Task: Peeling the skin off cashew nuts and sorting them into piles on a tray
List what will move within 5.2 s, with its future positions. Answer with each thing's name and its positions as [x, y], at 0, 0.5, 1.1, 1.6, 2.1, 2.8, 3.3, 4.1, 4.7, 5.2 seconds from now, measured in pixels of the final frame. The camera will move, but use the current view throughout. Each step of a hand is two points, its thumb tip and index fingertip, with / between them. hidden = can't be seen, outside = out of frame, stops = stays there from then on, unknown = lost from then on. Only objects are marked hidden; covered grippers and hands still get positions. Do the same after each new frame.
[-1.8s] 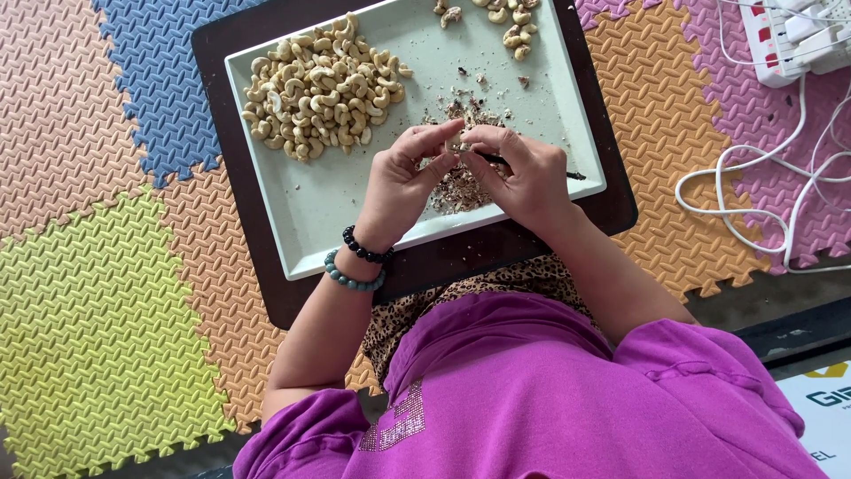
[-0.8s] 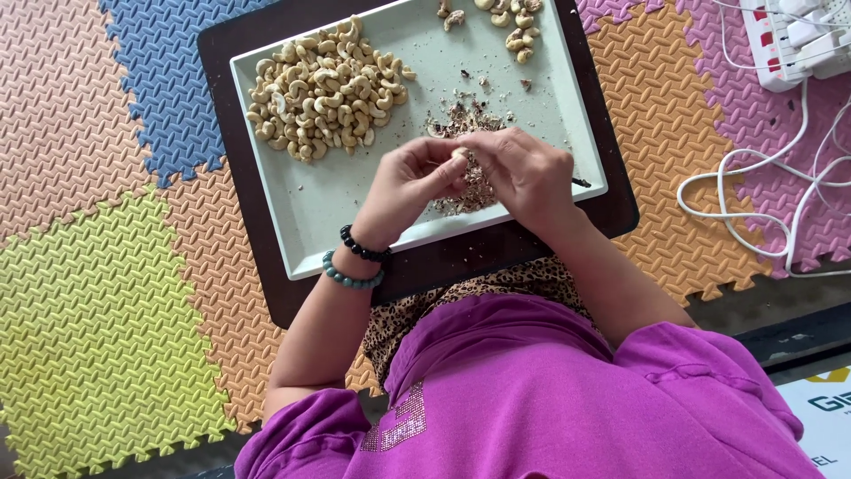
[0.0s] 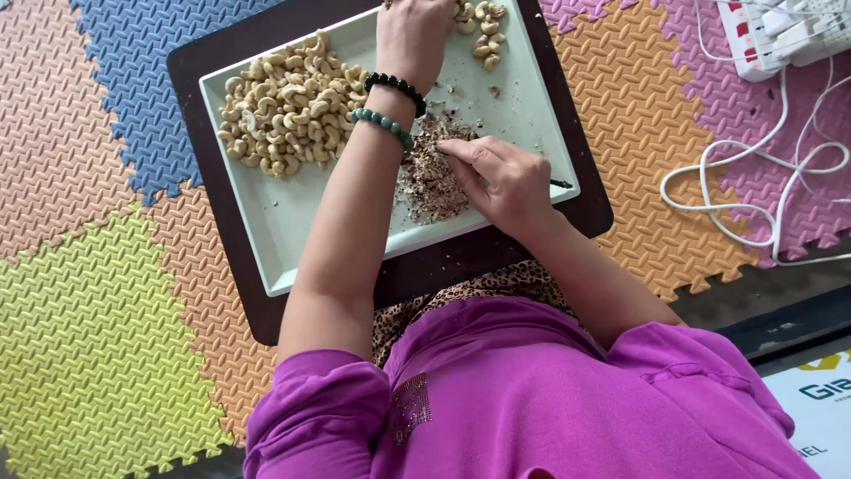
small black-handled peeling knife: [509, 169] [522, 159] [492, 161] [488, 163] [488, 162] [490, 160] [501, 164] [489, 163] stops
pale cashew nut: hidden [412, 18] [422, 140] [431, 141] [435, 143] [429, 138] [431, 148] [420, 147] [421, 153] [429, 156]
left hand: [443, 18]/[445, 13] [413, 30]/[414, 15] [418, 146]/[422, 121] [430, 155]/[427, 119] [427, 152]/[431, 129] [426, 149]/[427, 122] [438, 158]/[431, 137] [432, 151]/[408, 118] [424, 155]/[428, 134] [440, 169]/[428, 134]
right hand: [455, 158]/[442, 141] [471, 135]/[467, 119] [448, 153]/[441, 133] [445, 155]/[438, 141] [445, 153]/[437, 134] [446, 150]/[438, 131] [451, 150]/[437, 138] [447, 152]/[436, 142] [442, 158]/[434, 145] [441, 159]/[434, 143]

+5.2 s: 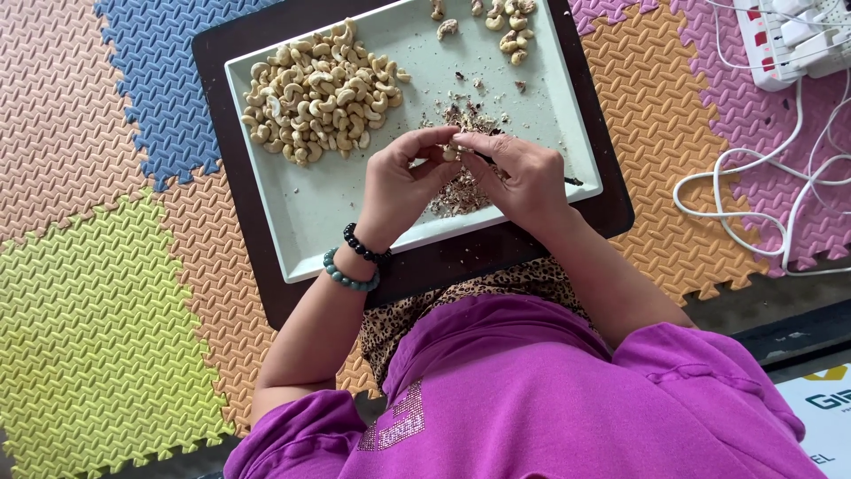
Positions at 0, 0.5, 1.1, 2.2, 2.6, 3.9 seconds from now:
small black-handled peeling knife: [512, 165] [523, 164] [518, 163] [521, 162] [522, 156] [482, 150]
cashew nut with patches of brown skin: [447, 27] [447, 27] [447, 27] [447, 27] hidden [432, 163]
left hand: [460, 167]/[450, 131] [456, 168]/[446, 135] [460, 175]/[450, 137] [362, 67]/[376, 40] [432, 33]/[436, 26] [428, 173]/[424, 165]
right hand: [464, 156]/[457, 140] [467, 159]/[457, 144] [477, 152]/[464, 139] [467, 149]/[461, 137] [476, 140]/[475, 118] [434, 163]/[438, 147]

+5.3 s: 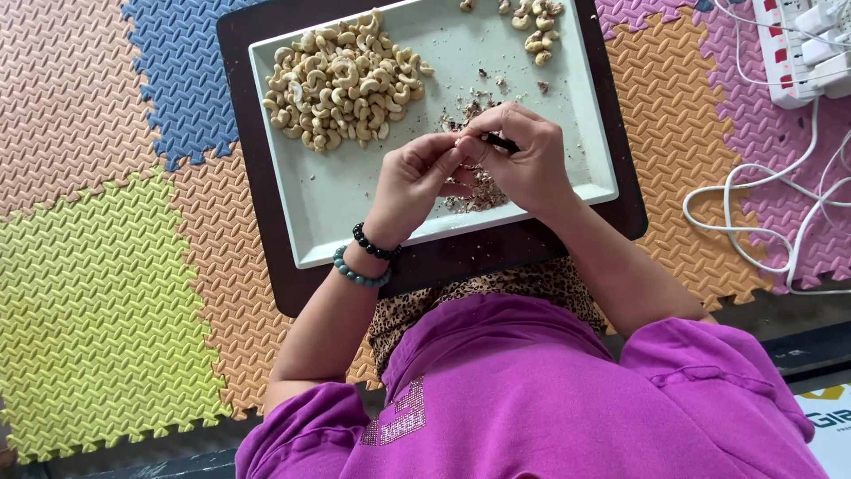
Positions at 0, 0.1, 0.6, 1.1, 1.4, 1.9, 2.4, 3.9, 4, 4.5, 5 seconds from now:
small black-handled peeling knife: [500, 142] [504, 139] [501, 143] [512, 137] [511, 156] [498, 158] [510, 169] [506, 157] [504, 157] [511, 159] [515, 160]
left hand: [455, 150]/[463, 137] [456, 153]/[464, 139] [457, 150]/[454, 134] [452, 151]/[448, 133] [451, 150]/[451, 133] [444, 158]/[446, 137] [437, 149]/[442, 126] [446, 151]/[444, 119] [453, 159]/[443, 120] [457, 163]/[449, 125] [449, 162]/[444, 137]
right hand: [457, 139]/[462, 136] [465, 134]/[470, 137] [454, 141]/[464, 133] [475, 130]/[475, 128] [462, 153]/[469, 144] [463, 154]/[462, 147] [465, 159]/[458, 147] [465, 145]/[455, 121] [464, 149]/[454, 126] [461, 155]/[455, 144] [464, 145]/[454, 134]

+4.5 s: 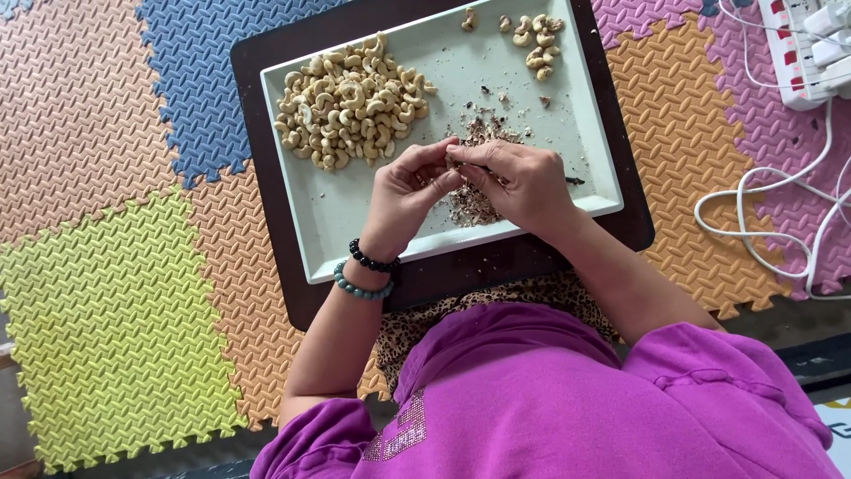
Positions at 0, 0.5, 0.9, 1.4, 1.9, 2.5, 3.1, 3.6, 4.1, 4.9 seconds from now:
left hand: [459, 175]/[451, 139] [452, 175]/[447, 150] [451, 176]/[444, 145] [457, 177]/[452, 156] [434, 155]/[432, 135] [450, 164]/[434, 130] [450, 165]/[437, 130] [447, 163]/[440, 131] [449, 165]/[442, 132] [450, 164]/[446, 137]

